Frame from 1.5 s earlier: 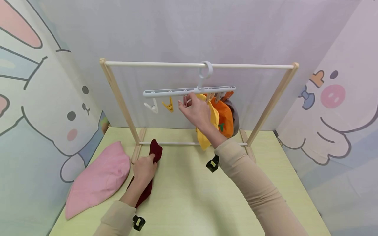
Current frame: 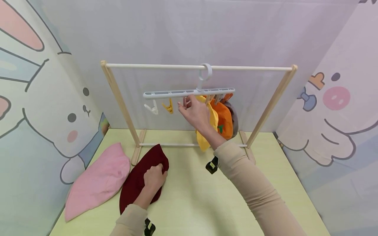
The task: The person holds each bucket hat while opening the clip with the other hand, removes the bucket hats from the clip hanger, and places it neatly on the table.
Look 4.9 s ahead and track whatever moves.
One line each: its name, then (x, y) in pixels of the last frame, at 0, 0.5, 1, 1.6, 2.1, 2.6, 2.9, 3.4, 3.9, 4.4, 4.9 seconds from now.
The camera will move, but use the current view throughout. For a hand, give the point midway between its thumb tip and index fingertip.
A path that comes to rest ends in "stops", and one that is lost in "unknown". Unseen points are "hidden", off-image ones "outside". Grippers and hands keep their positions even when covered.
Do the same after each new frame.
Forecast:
left hand: (163, 173) (165, 177) (165, 179) (165, 180) (165, 181) (166, 180) (167, 179) (171, 175) (174, 169) (179, 161) (183, 152)
right hand: (182, 104) (181, 104) (181, 104) (180, 104) (180, 105) (180, 105) (181, 105) (191, 108) (200, 110) (206, 111) (208, 115)

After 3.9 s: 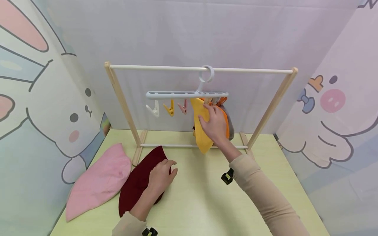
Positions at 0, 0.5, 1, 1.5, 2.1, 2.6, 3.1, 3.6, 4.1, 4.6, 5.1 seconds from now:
yellow bucket hat: (202, 127) (202, 127) (202, 127) (203, 126) (202, 127) (205, 128) (207, 130) (207, 133) (206, 138) (204, 144) (204, 145)
left hand: (175, 169) (180, 161) (185, 152) (186, 144) (191, 139) (196, 133) (203, 128) (208, 120) (208, 112) (208, 107) (208, 107)
right hand: (202, 111) (207, 112) (209, 116) (212, 119) (214, 120) (217, 121) (217, 123) (216, 126) (215, 128) (211, 130) (210, 131)

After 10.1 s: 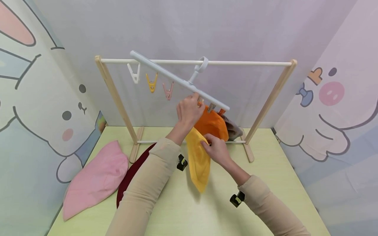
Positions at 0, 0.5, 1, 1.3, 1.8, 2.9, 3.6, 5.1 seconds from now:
yellow bucket hat: (198, 159) (194, 166) (190, 171) (189, 172) (189, 172) (188, 175) stops
right hand: (202, 143) (197, 149) (192, 154) (191, 154) (194, 155) (200, 161) (204, 165) (205, 161)

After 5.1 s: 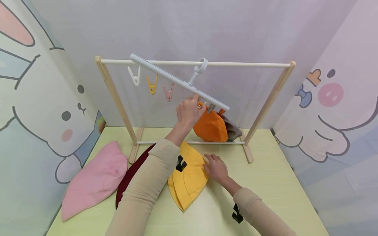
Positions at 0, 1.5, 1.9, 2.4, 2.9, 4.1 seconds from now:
orange bucket hat: (210, 125) (210, 125) (210, 125) (211, 126) (210, 127) (216, 134)
right hand: (204, 162) (217, 137) (222, 132) (223, 130) (221, 130) (230, 127)

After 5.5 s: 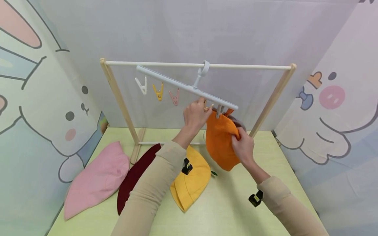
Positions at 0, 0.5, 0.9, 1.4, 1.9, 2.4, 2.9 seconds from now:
orange bucket hat: (222, 140) (224, 142) (224, 143) (223, 145) (222, 146) (220, 150) (218, 152)
left hand: (208, 105) (209, 104) (208, 105) (208, 106) (216, 112) (218, 115) (220, 115)
right hand: (235, 134) (236, 135) (235, 136) (235, 137) (233, 139) (230, 141) (227, 143)

